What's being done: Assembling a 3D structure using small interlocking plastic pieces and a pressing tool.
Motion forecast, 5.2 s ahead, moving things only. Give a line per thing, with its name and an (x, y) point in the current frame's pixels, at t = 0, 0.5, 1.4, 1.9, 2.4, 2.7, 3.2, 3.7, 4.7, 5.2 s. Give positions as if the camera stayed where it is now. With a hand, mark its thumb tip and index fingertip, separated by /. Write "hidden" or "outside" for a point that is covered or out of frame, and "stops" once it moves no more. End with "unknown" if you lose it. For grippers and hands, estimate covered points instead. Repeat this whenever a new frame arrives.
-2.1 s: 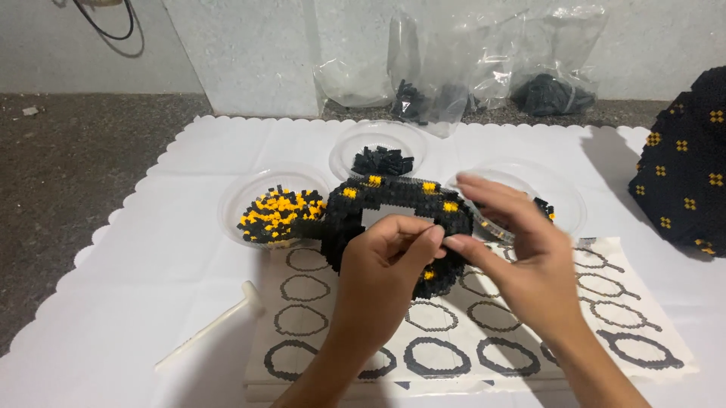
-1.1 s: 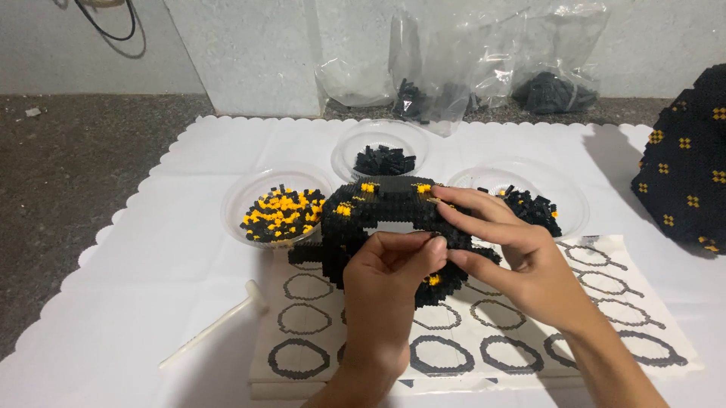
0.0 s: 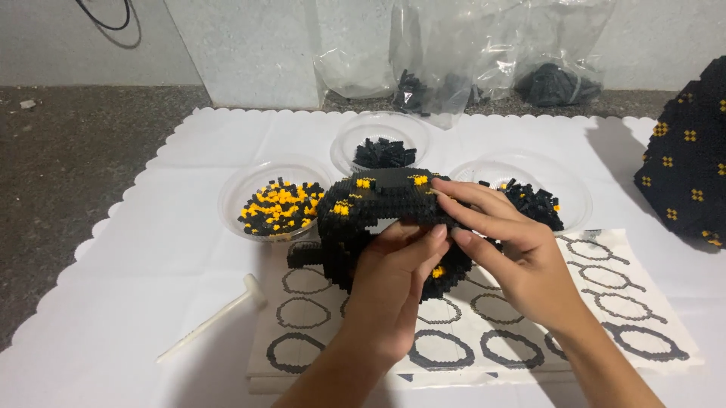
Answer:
left hand: (444, 229)/(438, 224) (444, 231)/(448, 214) (455, 240)/(427, 235) (449, 236)/(423, 231) (448, 232)/(424, 231) (450, 235)/(427, 233) (451, 234)/(427, 232) (448, 232)/(424, 234) (453, 234)/(431, 236) (452, 235)/(430, 237)
right hand: (458, 236)/(438, 201) (458, 233)/(440, 201) (463, 239)/(444, 195) (471, 233)/(442, 193) (466, 234)/(443, 193) (473, 234)/(442, 191) (466, 228)/(445, 198) stops

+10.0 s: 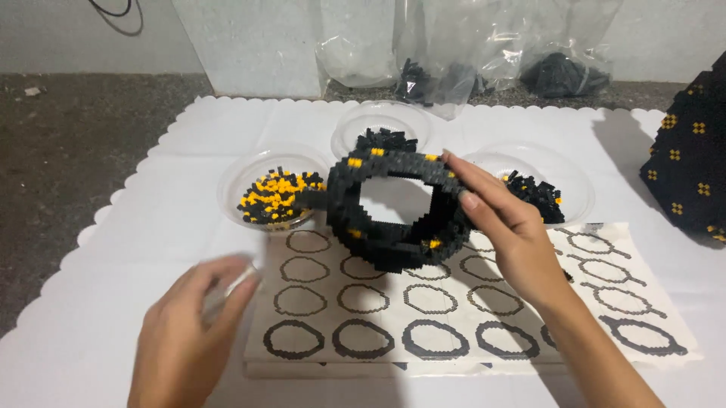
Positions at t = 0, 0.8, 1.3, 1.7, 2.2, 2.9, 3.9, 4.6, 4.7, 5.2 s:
black and yellow ring-shaped brick structure: (398, 210) (389, 222) (392, 219) stops
small white plastic mallet: (225, 290) (416, 267) (418, 227) (428, 234) (435, 233) (458, 263) (442, 256) (429, 241) (442, 255) (198, 260)
left hand: (251, 280)/(250, 269) (372, 287)/(402, 257) (393, 259)/(400, 220) (402, 262)/(413, 226) (390, 255)/(419, 222) (412, 264)/(432, 241) (409, 268)/(421, 245) (404, 254)/(414, 225) (413, 270)/(423, 241) (175, 281)/(187, 254)
right hand: (465, 199)/(448, 160) (438, 223)/(435, 185) (444, 216)/(437, 183) (445, 217)/(439, 172) (446, 220)/(441, 174) (449, 223)/(443, 173) (452, 218)/(440, 172) (444, 227)/(441, 171) stops

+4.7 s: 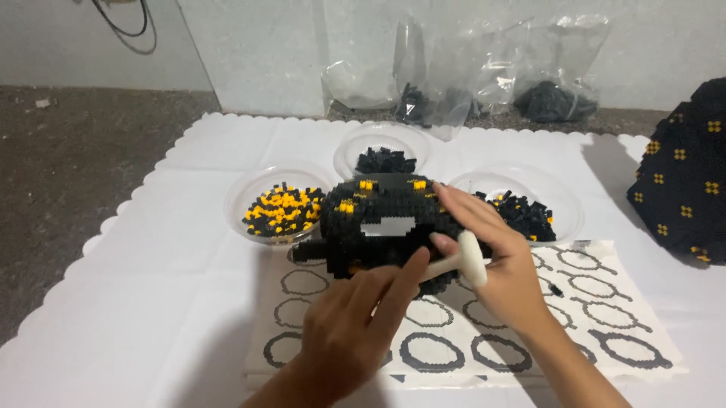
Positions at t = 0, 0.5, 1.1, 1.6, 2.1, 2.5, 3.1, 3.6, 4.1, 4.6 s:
small white plastic mallet: (438, 267) (209, 271) (217, 305) (223, 327) stops
left hand: (411, 281)/(421, 254) (185, 291)/(197, 266) (292, 255)/(288, 232) (357, 227)/(353, 211) (359, 223)/(351, 205) (361, 223)/(354, 207) (361, 226)/(354, 211) (359, 221)/(352, 206) (360, 221)/(353, 205) (353, 215)/(351, 194)
right hand: (436, 241)/(438, 189) (437, 239)/(437, 187) (435, 235)/(435, 187) (439, 232)/(451, 194) (427, 243)/(428, 229) (450, 231)/(456, 208) (455, 226)/(464, 208) (454, 225)/(465, 204) (450, 226)/(467, 198) (505, 181)/(488, 182)

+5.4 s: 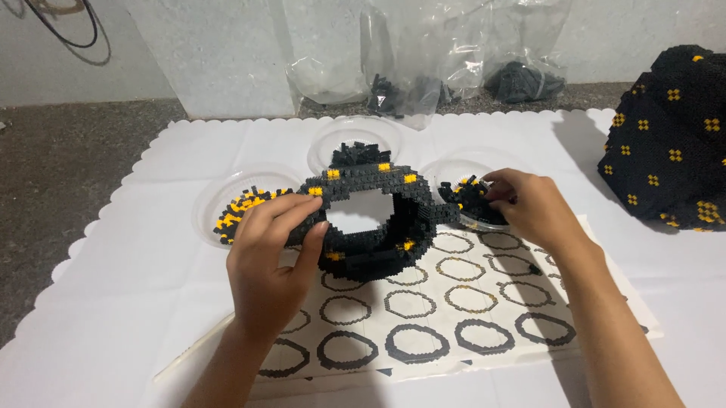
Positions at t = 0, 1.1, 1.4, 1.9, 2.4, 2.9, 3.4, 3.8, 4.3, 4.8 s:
small black brick: hidden hidden hidden (494, 181) (463, 179) (446, 196) (441, 199) (438, 197) (430, 202) (427, 206)
right hand: (494, 206)/(488, 182) (498, 207)/(477, 192) (496, 206)/(483, 191) (507, 185)/(496, 181) (469, 186)/(459, 172) (459, 201)/(447, 188) (453, 203)/(442, 193) (450, 205)/(438, 194) (441, 214)/(434, 205) (431, 215)/(438, 206)

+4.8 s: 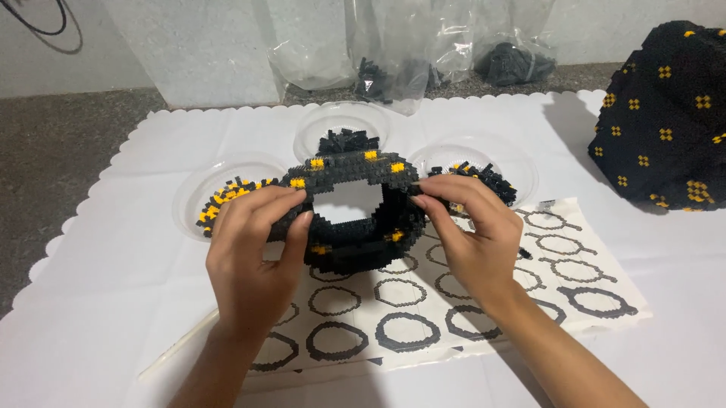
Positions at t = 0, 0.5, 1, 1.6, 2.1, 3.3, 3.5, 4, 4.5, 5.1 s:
right hand: (417, 200)/(423, 190) (422, 194)/(422, 187) (423, 196)/(440, 180) (422, 195)/(440, 182) (422, 194)/(438, 182) (423, 198)/(436, 186) (421, 196)/(435, 185) (422, 195)/(432, 174) (420, 195)/(424, 151) (395, 216)/(393, 169)

